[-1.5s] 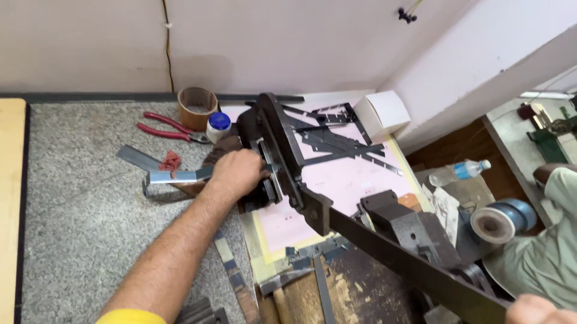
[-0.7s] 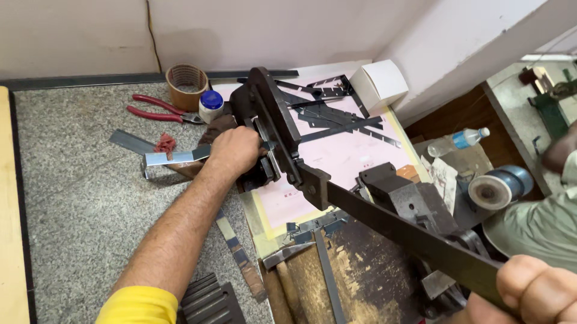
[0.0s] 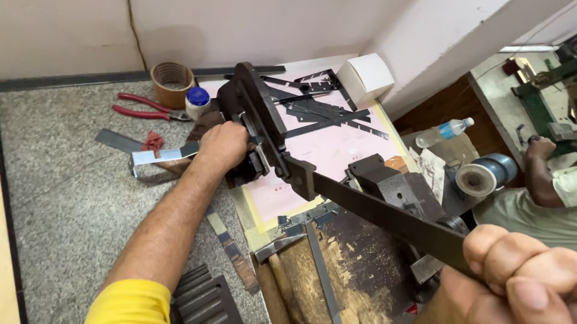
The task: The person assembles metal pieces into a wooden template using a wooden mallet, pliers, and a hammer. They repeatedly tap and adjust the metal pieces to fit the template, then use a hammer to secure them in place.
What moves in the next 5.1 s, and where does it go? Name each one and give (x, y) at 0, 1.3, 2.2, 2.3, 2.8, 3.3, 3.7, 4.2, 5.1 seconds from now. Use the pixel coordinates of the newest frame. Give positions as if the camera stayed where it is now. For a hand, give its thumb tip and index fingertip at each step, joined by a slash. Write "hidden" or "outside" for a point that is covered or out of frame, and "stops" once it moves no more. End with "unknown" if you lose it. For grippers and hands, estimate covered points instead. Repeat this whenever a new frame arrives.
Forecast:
black cutter lever: (392, 219) (377, 147) hidden hidden hidden hidden hidden hidden hidden
long bent metal strip: (155, 157) outside outside hidden hidden hidden hidden hidden hidden
left hand: (254, 147)/(243, 144) (155, 180)/(184, 150) unknown
right hand: (528, 297)/(528, 323) (436, 130)/(477, 117) outside outside outside outside unknown

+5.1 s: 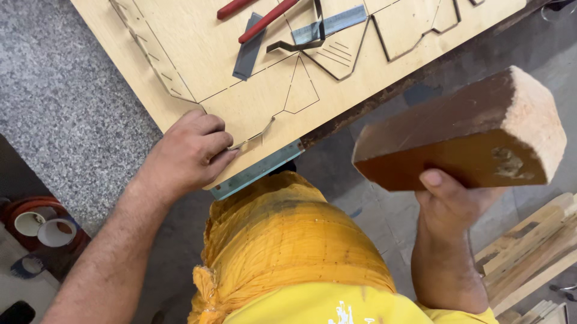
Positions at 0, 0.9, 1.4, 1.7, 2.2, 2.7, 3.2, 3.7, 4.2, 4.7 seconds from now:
long bent metal strip: (174, 95) (179, 95) (178, 95) (175, 95) (187, 101) (199, 105) (193, 104) stops
wooden block mallet: (460, 135) (387, 97) (326, 116) (341, 123) (323, 150) (297, 168) (294, 151) (291, 155) (269, 138) (255, 113)
left hand: (235, 153)/(227, 145) (243, 152)/(234, 146) (242, 151)/(232, 145) (239, 155)/(231, 141) (186, 118)/(177, 89) (176, 96)/(177, 83) (172, 100)/(172, 98) (172, 96)/(164, 103) (168, 94)/(163, 98) (170, 97)/(167, 98)
right hand: (436, 165)/(489, 132) (351, 141)/(391, 98) (308, 152)/(353, 99) (303, 156)/(356, 98) (293, 177)/(342, 118) (269, 188)/(312, 142) (253, 194)/(289, 126) (275, 175)/(302, 131) (247, 170)/(294, 112) (237, 143)/(272, 78)

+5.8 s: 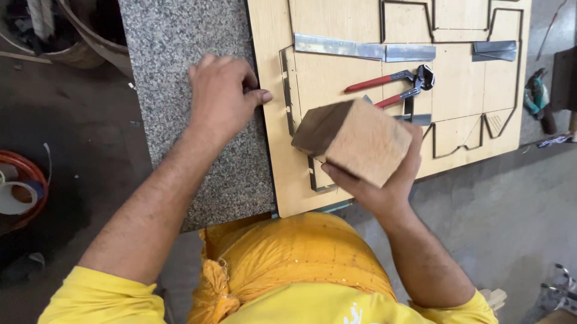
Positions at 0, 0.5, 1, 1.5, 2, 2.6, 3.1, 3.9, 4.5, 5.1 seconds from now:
wooden block mallet: (353, 140) (353, 110) (330, 42) (350, 15) (342, 142) (363, 144) (379, 198) (530, 228) (399, 206) (355, 185)
left hand: (272, 97)/(252, 87) (269, 91)/(250, 90) (270, 91)/(252, 92) (268, 88)/(251, 86) (267, 93)/(249, 95) (263, 102)/(249, 106) (272, 141)/(258, 144) (271, 140)/(259, 145) (273, 140)/(260, 145) (276, 138)/(262, 142)
right hand: (330, 167)/(389, 129) (327, 143)/(402, 94) (308, 83)/(367, 31) (321, 54)/outside (324, 174)/(378, 133) (343, 174)/(401, 130) (365, 226)/(414, 192) (417, 246)/(487, 222) (404, 224)/(450, 196) (339, 206)/(385, 170)

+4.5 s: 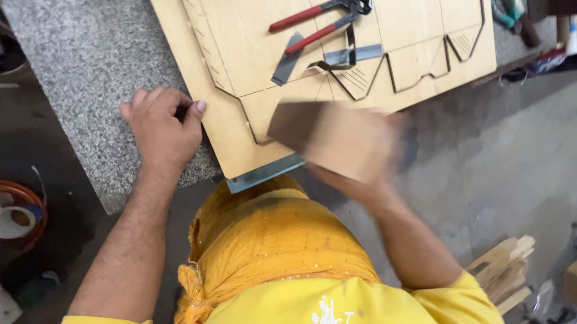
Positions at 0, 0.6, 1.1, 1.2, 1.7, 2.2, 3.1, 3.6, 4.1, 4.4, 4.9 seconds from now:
wooden block mallet: (332, 138) (284, 126) (268, 81) (265, 58) (232, 53) outside outside (294, 93) (373, 125) (347, 127) (246, 60)
right hand: (341, 155)/(381, 113) (274, 154)/(310, 102) (258, 116)/(290, 54) (257, 100)/(290, 36) (235, 91)/(263, 12) (209, 14)/outside outside (282, 130)/(326, 81) (345, 159)/(391, 112) (327, 154)/(375, 107) (241, 103)/(263, 41)

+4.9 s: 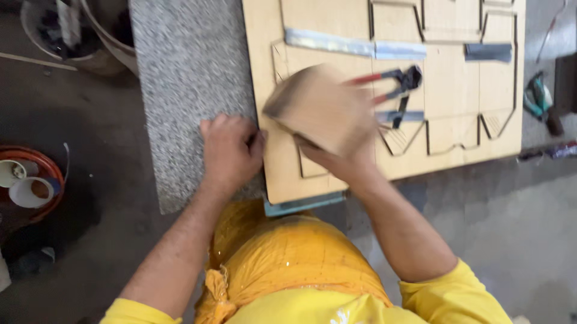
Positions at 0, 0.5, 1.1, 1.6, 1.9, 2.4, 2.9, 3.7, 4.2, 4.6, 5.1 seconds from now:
wooden block mallet: (317, 108) (287, 12) (328, 1) (414, 133) (479, 117) (476, 116) (466, 102) (463, 105) (491, 108) (489, 118) (489, 118)
short bent metal strip: (397, 121) (397, 121) (397, 121) (397, 121) (397, 121) (397, 121) (397, 121) (397, 121) (404, 140) (397, 183) (399, 184)
left hand: (261, 133)/(251, 138) (258, 134)/(250, 138) (258, 129)/(250, 134) (260, 137)/(251, 141) (254, 146)/(245, 150) (256, 115)/(246, 113) (285, 104)/(275, 99) (285, 80)/(282, 62) (367, 145)/(371, 143) (350, 188)/(355, 183) (386, 195)/(380, 181)
right hand: (303, 140)/(336, 97) (276, 50)/(312, 5) (320, 49)/outside (413, 154)/(438, 117) (476, 135)/(492, 103) (479, 135)/(491, 96) (475, 116)/(475, 84) (471, 120)/(471, 88) (490, 132)/(517, 90) (469, 170)/(479, 160) (438, 183)/(443, 179)

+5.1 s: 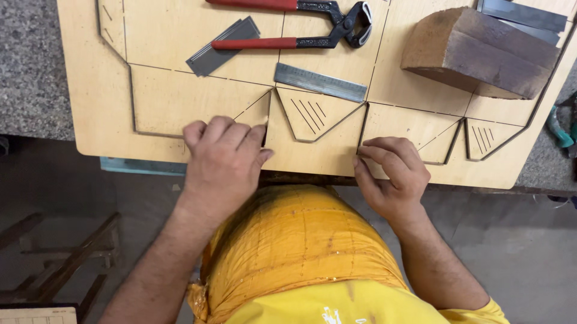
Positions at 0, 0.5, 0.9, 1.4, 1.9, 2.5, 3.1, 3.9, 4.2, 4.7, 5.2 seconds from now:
short bent metal strip: (264, 140) (269, 147) (267, 149) (269, 152) (270, 151) (250, 171) (260, 145) (275, 135) (272, 147) (276, 151) (276, 151)
left hand: (271, 155)/(263, 132) (270, 149)/(269, 130) (259, 150)/(262, 140) (257, 154)/(259, 147) (257, 158)/(256, 157) (225, 180)/(226, 176) (239, 153)/(249, 141) (250, 170)/(258, 159) (250, 161)/(258, 149) (252, 162)/(264, 147) (256, 162)/(265, 149)
right hand: (359, 155)/(364, 149) (366, 148)/(371, 145) (363, 150)/(370, 146) (364, 149)/(370, 146) (367, 144)/(376, 140) (261, 154)/(263, 143) (290, 153)/(299, 139) (273, 136)/(276, 119) (277, 149)/(287, 124) (308, 158)/(313, 150) (308, 156)/(311, 149)

